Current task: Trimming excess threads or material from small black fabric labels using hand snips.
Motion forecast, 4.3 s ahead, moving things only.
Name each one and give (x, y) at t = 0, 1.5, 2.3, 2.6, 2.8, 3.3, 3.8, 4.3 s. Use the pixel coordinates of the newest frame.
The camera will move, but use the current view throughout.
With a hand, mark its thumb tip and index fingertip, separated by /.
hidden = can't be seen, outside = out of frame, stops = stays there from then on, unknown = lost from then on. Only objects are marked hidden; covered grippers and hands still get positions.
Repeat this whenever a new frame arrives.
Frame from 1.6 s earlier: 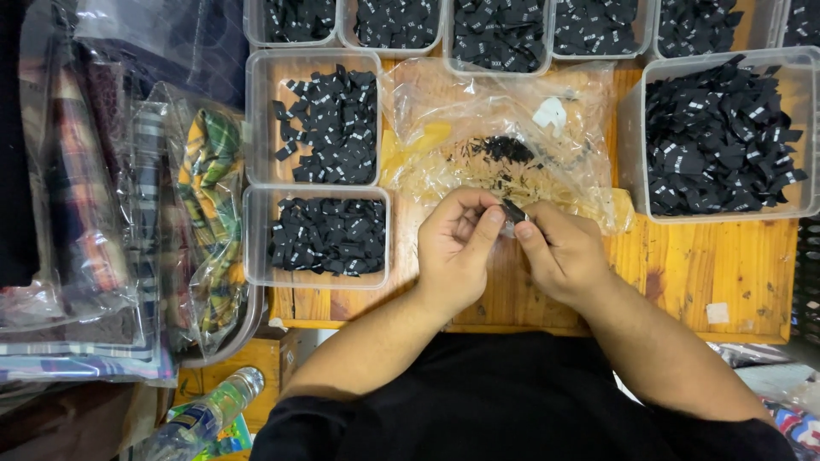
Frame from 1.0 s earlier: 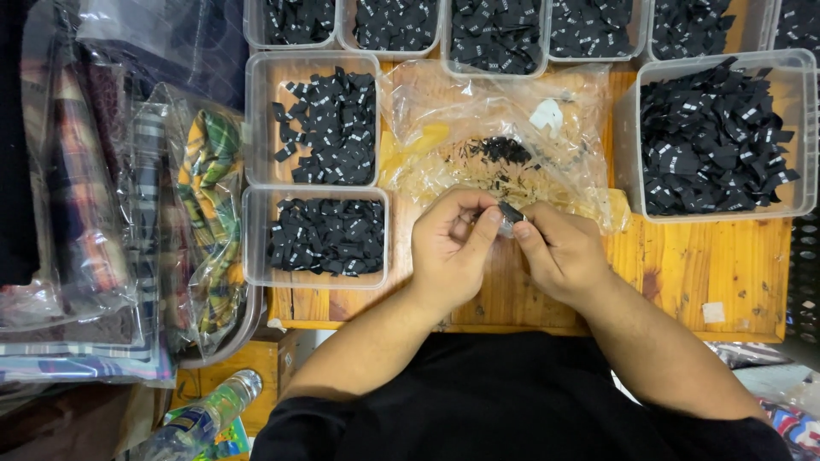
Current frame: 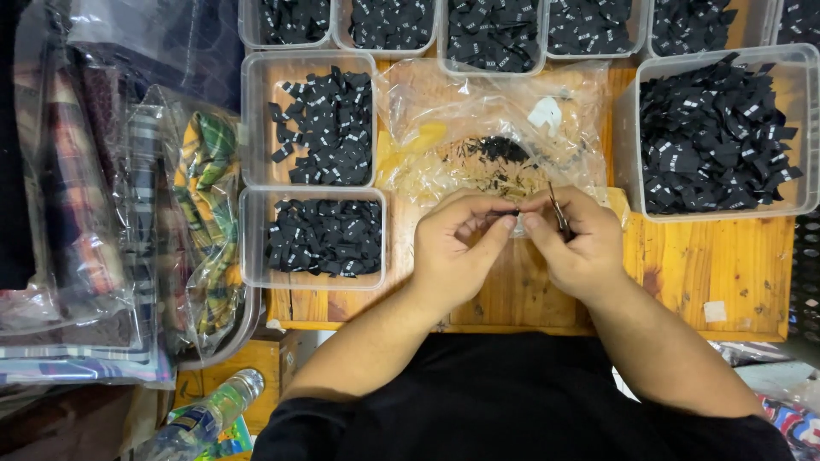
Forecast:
left hand: (511, 216)/(510, 204) (508, 215)/(516, 217) (502, 207)/(521, 207) (496, 204)/(512, 193) (512, 216)/(515, 194) (501, 215)/(501, 203) (489, 209)/(497, 201) (506, 212)/(501, 202)

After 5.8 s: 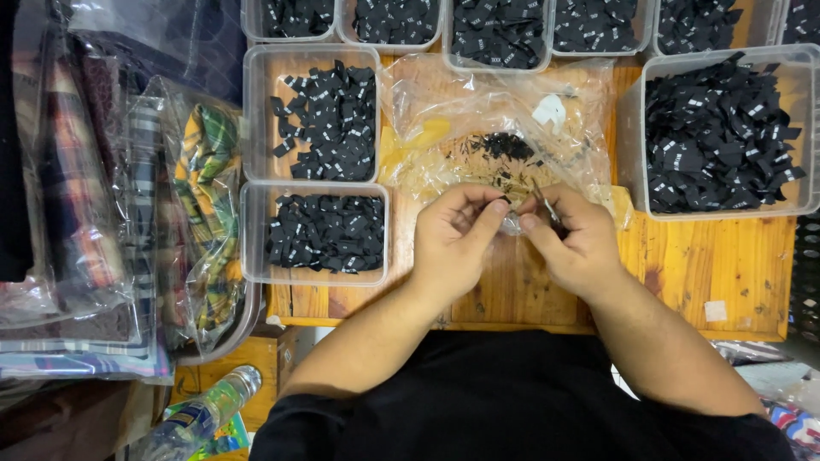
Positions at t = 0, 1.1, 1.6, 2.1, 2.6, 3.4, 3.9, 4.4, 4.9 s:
black thread snips: (551, 213) (518, 212) (520, 210) (520, 214) (521, 217) (521, 210) stops
right hand: (524, 214)/(522, 211) (522, 213)/(517, 228) (526, 213)/(519, 233) (524, 218)/(521, 238) (524, 217)/(520, 232) stops

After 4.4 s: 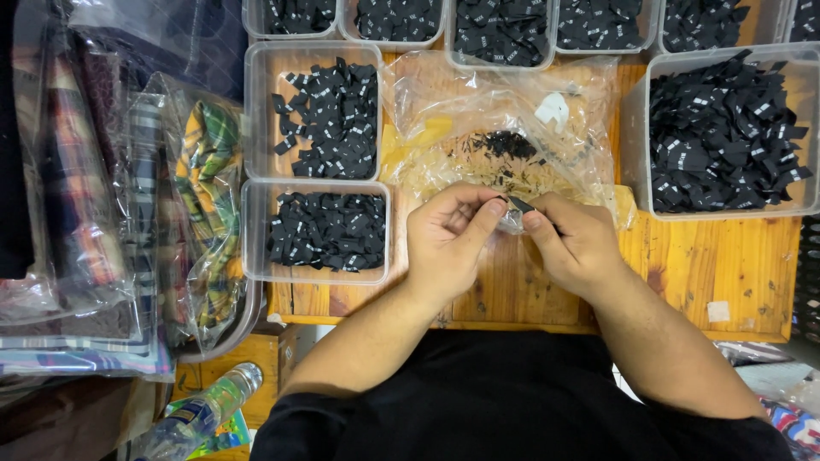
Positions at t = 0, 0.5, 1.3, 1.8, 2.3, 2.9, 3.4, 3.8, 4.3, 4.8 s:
black thread snips: (524, 207) (522, 209) (525, 203) (522, 206) (522, 207) (567, 216) (563, 210) (550, 211) (560, 210) (549, 212)
small black fabric label: (504, 200) (506, 202) (508, 198) (506, 201) (507, 202) (514, 216) (515, 213) (512, 206) stops
left hand: (499, 203)/(499, 193) (506, 205)/(504, 194) (504, 204)/(504, 191) (504, 203)/(505, 188) (505, 205)/(506, 193) (528, 222)/(518, 203) (523, 218)/(520, 203) (519, 210)/(519, 199) (512, 206)/(512, 178) (509, 206)/(505, 192)
right hand: (531, 207)/(527, 227) (527, 212)/(523, 227) (531, 203)/(525, 219) (527, 209)/(525, 226) (527, 207)/(524, 226) (539, 211)/(536, 199) (534, 211)/(534, 207) (526, 217)/(525, 213) (534, 209)/(530, 200) (522, 220)/(522, 211)

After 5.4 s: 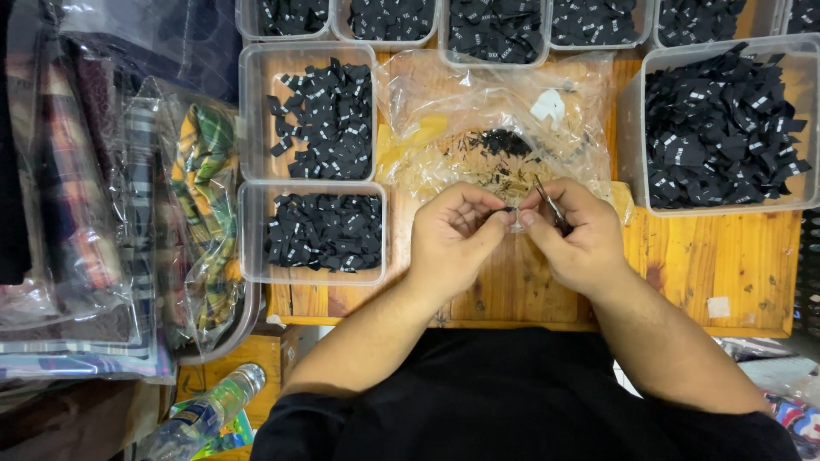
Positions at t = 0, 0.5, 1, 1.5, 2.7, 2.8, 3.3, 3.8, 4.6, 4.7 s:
black thread snips: (553, 210) (554, 207) (551, 209) (510, 205) (511, 208) (512, 208) (512, 209) (514, 209) (517, 197) (516, 196)
small black fabric label: (510, 210) (513, 206) (513, 206) (493, 195) (495, 198) (496, 198) (495, 199) (497, 201) (497, 196) (497, 193)
left hand: (503, 214)/(499, 204) (507, 209)/(512, 199) (510, 207)/(511, 194) (487, 197)/(488, 191) (495, 201)/(495, 191) (493, 200)/(495, 192) (493, 200)/(493, 192) (494, 206)/(495, 196) (496, 199)/(496, 193) (494, 197)/(497, 188)
right hand: (527, 210)/(525, 204) (524, 208)/(524, 202) (525, 210)/(524, 206) (517, 211)/(507, 215) (517, 212)/(510, 225) (517, 211)/(513, 226) stops

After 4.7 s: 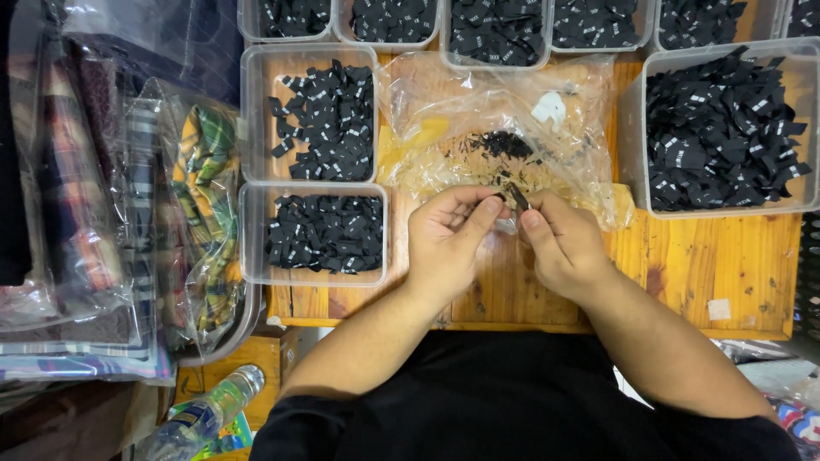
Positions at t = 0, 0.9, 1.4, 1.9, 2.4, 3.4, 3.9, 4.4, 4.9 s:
black thread snips: (519, 199) (548, 213) (535, 217) (540, 215) (528, 201) (533, 202) (560, 222) (730, 175) (719, 180)
small black fabric label: (500, 196) (481, 194) (279, 105) (273, 22) hidden hidden hidden hidden hidden
left hand: (497, 199)/(500, 191) (477, 203)/(483, 186) (308, 97)/(315, 86) (275, 29)/(283, 19) (391, 171)/(412, 163) (481, 205)/(489, 185) (524, 209)/(522, 175) (526, 218)/(533, 190) (524, 217)/(534, 195)
right hand: (532, 206)/(519, 224) (533, 219)/(548, 189) (514, 227)/(527, 199) (516, 223)/(526, 200) (514, 215)/(532, 180) (511, 211)/(529, 179) (541, 222)/(540, 196) (732, 192)/(724, 155) (725, 187)/(710, 161)

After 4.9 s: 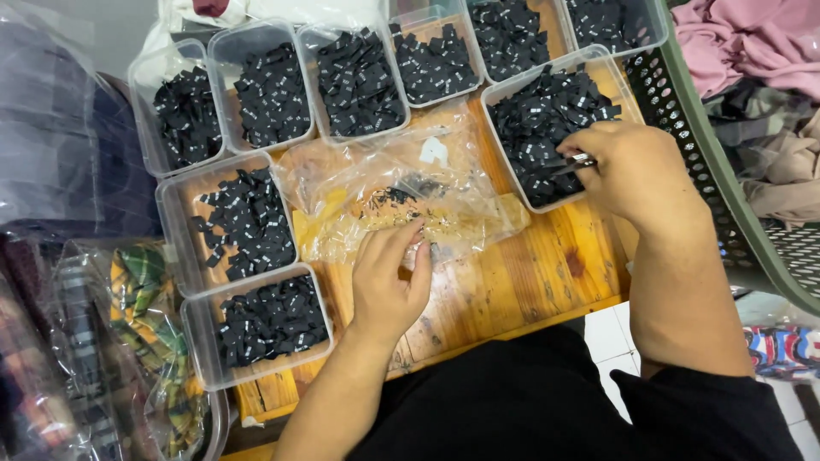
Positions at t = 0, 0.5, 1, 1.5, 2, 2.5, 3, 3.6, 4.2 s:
black thread snips: (577, 161) (587, 164) (517, 216) (460, 247) (464, 241) (462, 248) (444, 232) (418, 245) (418, 248)
small black fabric label: hidden (566, 156) (456, 223) (408, 246) (406, 242) (414, 247) (407, 242) (397, 242) (400, 244)
left hand: (423, 244)/(423, 224) (425, 245)/(422, 221) (428, 250)/(428, 244) (405, 244)/(401, 234) (402, 246)/(395, 233) (412, 252)/(409, 239) (403, 248)/(403, 237) (392, 245)/(395, 237) (397, 247)/(403, 241)
right hand: (583, 166)/(564, 150) (580, 171)/(570, 154) (474, 224)/(473, 219) (426, 248)/(420, 238) (428, 243)/(424, 234) (428, 247)/(427, 244) (440, 235)/(424, 230) (426, 249)/(417, 250) (427, 254)/(425, 264)

